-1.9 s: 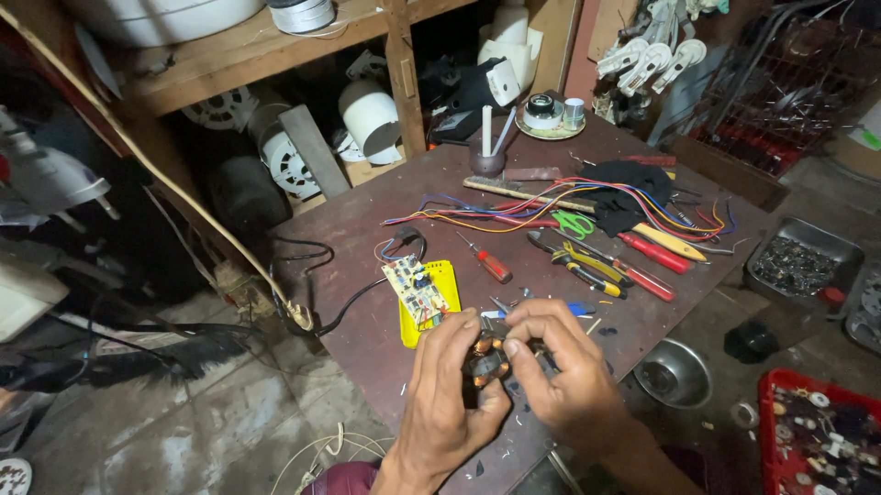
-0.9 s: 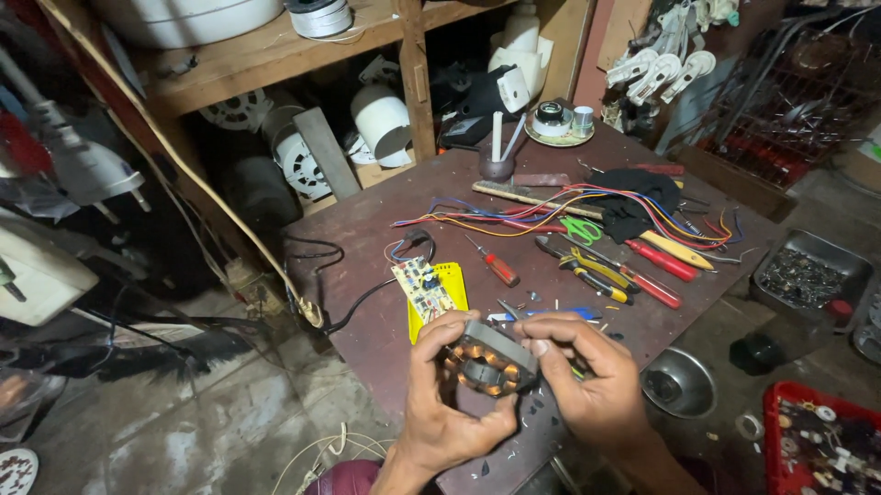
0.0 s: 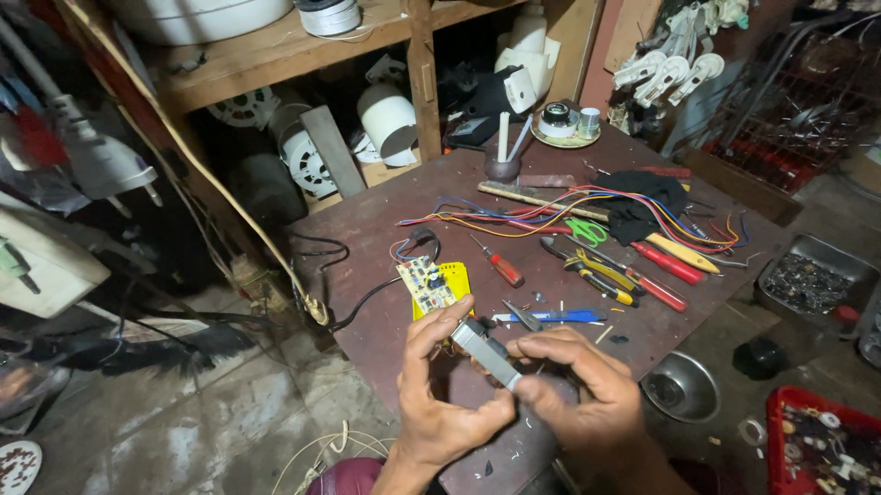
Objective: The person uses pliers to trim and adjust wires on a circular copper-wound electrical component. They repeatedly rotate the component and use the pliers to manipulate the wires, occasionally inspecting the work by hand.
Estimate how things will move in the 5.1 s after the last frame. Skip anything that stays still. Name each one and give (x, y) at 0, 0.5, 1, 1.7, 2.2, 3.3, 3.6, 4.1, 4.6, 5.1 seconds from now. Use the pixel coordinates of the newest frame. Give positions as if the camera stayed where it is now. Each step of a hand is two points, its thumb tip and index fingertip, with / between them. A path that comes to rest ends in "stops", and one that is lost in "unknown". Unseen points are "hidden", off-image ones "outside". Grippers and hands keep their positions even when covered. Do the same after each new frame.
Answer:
copper-wound motor stator: (485, 356) (506, 350) (490, 363) (513, 367) (523, 372) (514, 360) (517, 362) (522, 362) (508, 359) (497, 354)
left hand: (507, 376)/(453, 322) (510, 381)/(456, 317) (462, 404)/(479, 309) (535, 407)/(494, 319) (539, 410)/(501, 328) (523, 385)/(490, 326) (520, 390)/(506, 341) (527, 389)/(504, 342) (506, 375)/(484, 320) (516, 368)/(467, 315)
right hand: (519, 383)/(523, 349) (510, 375)/(523, 338) (514, 397)/(514, 352) (550, 342)/(538, 317) (549, 343)/(535, 318) (542, 336)/(530, 307) (535, 343)/(532, 310) (548, 328)/(530, 315) (550, 331)/(529, 312) (532, 338)/(517, 319)

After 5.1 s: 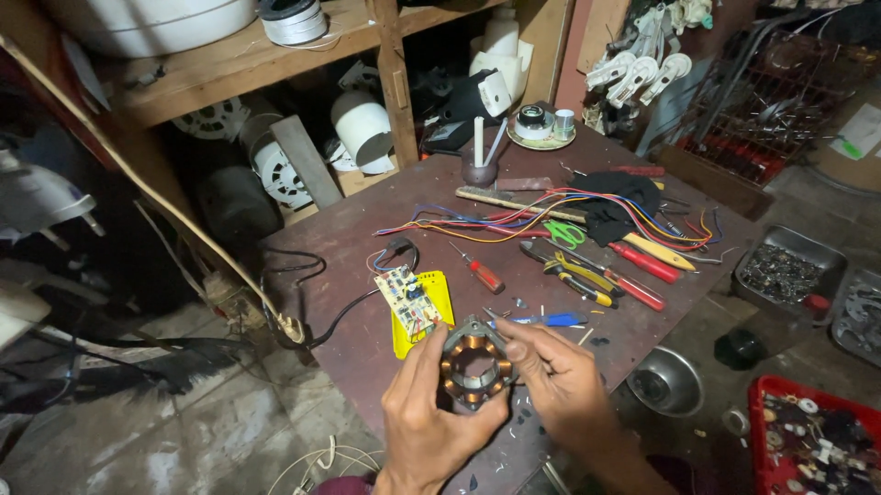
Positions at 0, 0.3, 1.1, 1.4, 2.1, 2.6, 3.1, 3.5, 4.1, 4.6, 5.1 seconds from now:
copper-wound motor stator: (476, 364) (479, 366) (488, 366) (481, 361) (487, 361) (472, 350) (463, 351) stops
left hand: (495, 378)/(443, 326) (494, 383)/(445, 331) (501, 380)/(459, 331) (495, 370)/(456, 329) (502, 372)/(463, 334) (492, 365)/(439, 321) (494, 361)/(431, 324) (494, 359)/(434, 333) (490, 364)/(421, 321) (489, 363)/(426, 316) (490, 378)/(448, 317)
right hand: (510, 346)/(496, 327) (507, 345)/(496, 325) (521, 324)/(501, 331) (511, 333)/(497, 321) (512, 326)/(498, 339) (526, 318)/(499, 309) (505, 336)/(491, 319) (504, 332)/(485, 330) (516, 322)/(503, 310) (493, 358)/(489, 319) (494, 358)/(477, 317)

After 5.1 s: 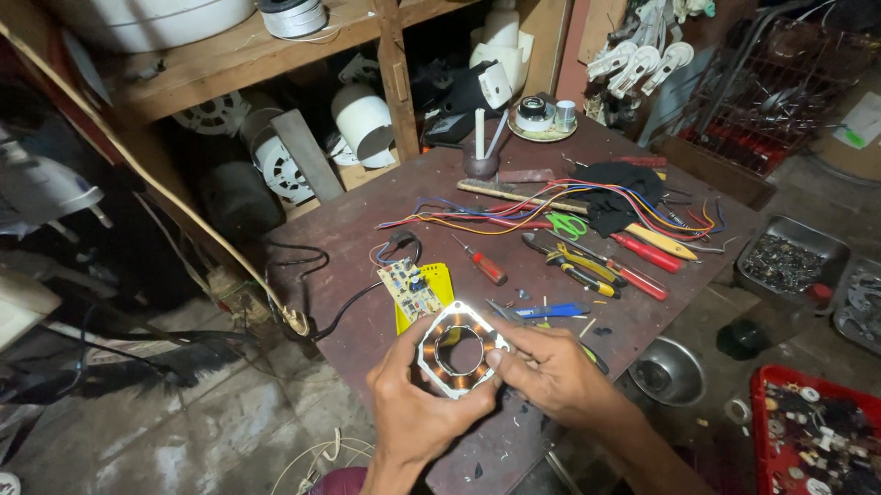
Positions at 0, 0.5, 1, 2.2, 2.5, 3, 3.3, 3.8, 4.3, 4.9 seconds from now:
copper-wound motor stator: (458, 351) (454, 341) (454, 338) (455, 336) (458, 336) (456, 330) (458, 331) (452, 329) (458, 325) (430, 336)
left hand: (488, 377)/(445, 315) (486, 369)/(436, 311) (484, 370)/(439, 310) (482, 349)/(413, 315) (485, 350)/(412, 317) (483, 357)/(421, 304) (483, 365)/(422, 306) (483, 359)/(420, 306) (492, 373)/(429, 315) (483, 361)/(408, 309)
right hand: (492, 356)/(474, 314) (510, 332)/(486, 305) (508, 338)/(490, 308) (494, 339)/(469, 359) (505, 344)/(499, 381) (475, 353)/(465, 347) (480, 354)/(461, 348) (482, 349)/(466, 355) (496, 330)/(476, 350) (496, 334)/(476, 315)

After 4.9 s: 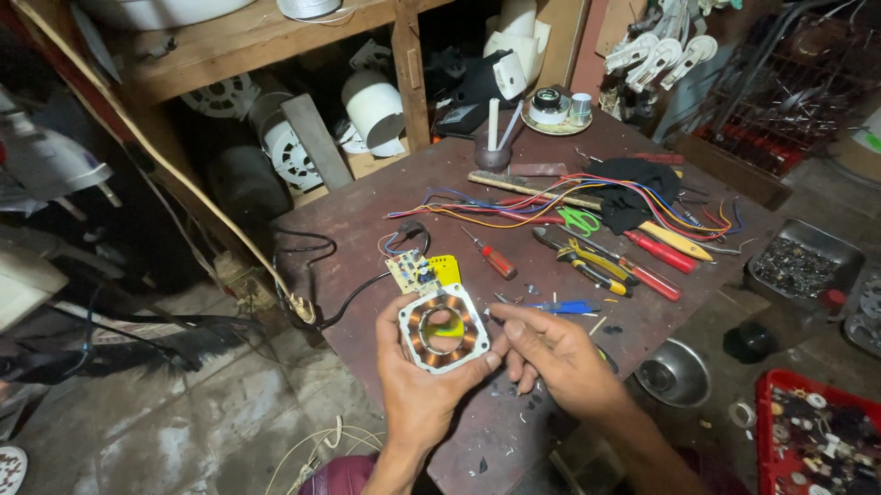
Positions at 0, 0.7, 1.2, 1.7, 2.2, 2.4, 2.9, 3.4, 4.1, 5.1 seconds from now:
copper-wound motor stator: (443, 329) (458, 332) (460, 334) (458, 332) (468, 339) (463, 337) (459, 325) (444, 317) (428, 321) (442, 324)
left hand: (497, 356)/(421, 301) (498, 359)/(430, 305) (502, 360)/(434, 311) (503, 354)/(426, 314) (508, 362)/(438, 324) (506, 356)/(430, 321) (493, 358)/(430, 310) (444, 342)/(427, 299) (469, 342)/(403, 297) (474, 342)/(421, 302)
right hand: (510, 329)/(489, 310) (497, 350)/(487, 339) (506, 329)/(494, 345) (515, 308)/(513, 357) (518, 319)/(499, 347) (518, 318)/(502, 343) (519, 311)/(509, 354) (529, 359)/(548, 318) (535, 371)/(525, 319) (549, 366)/(531, 313)

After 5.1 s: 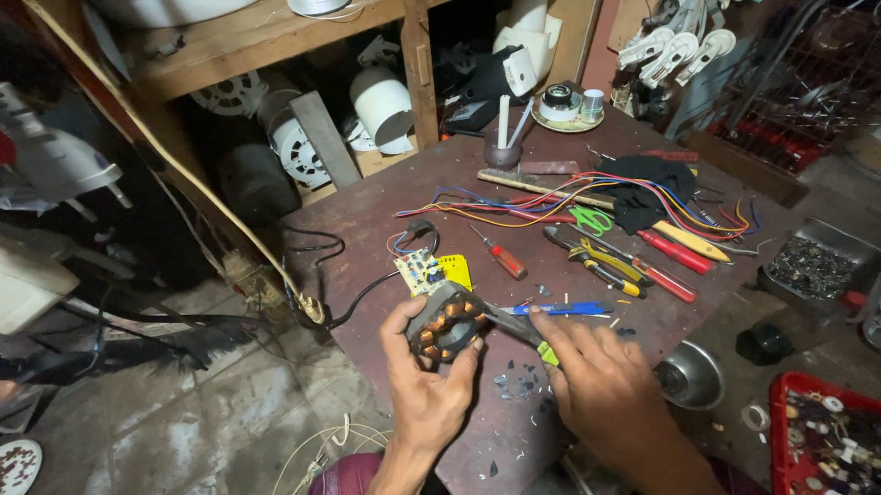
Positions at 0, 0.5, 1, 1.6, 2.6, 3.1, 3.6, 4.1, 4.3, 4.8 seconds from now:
copper-wound motor stator: (445, 326) (446, 326) (443, 325) (439, 323) (440, 319) (442, 316) (456, 321) (452, 319) (436, 313) (438, 309)
left hand: (476, 344)/(423, 303) (476, 346)/(426, 303) (476, 344)/(421, 305) (476, 344)/(414, 302) (470, 337)/(418, 298) (473, 333)/(419, 296) (467, 333)/(441, 303) (473, 335)/(433, 303) (474, 330)/(407, 291) (477, 340)/(413, 284)
right hand: (554, 368)/(535, 315) (556, 369)/(531, 318) (564, 368)/(531, 325) (539, 366)/(527, 316) (553, 364)/(530, 313) (554, 372)/(529, 316) (554, 373)/(531, 319) (527, 369)/(525, 351) (527, 360)/(534, 325) (559, 355)/(539, 300)

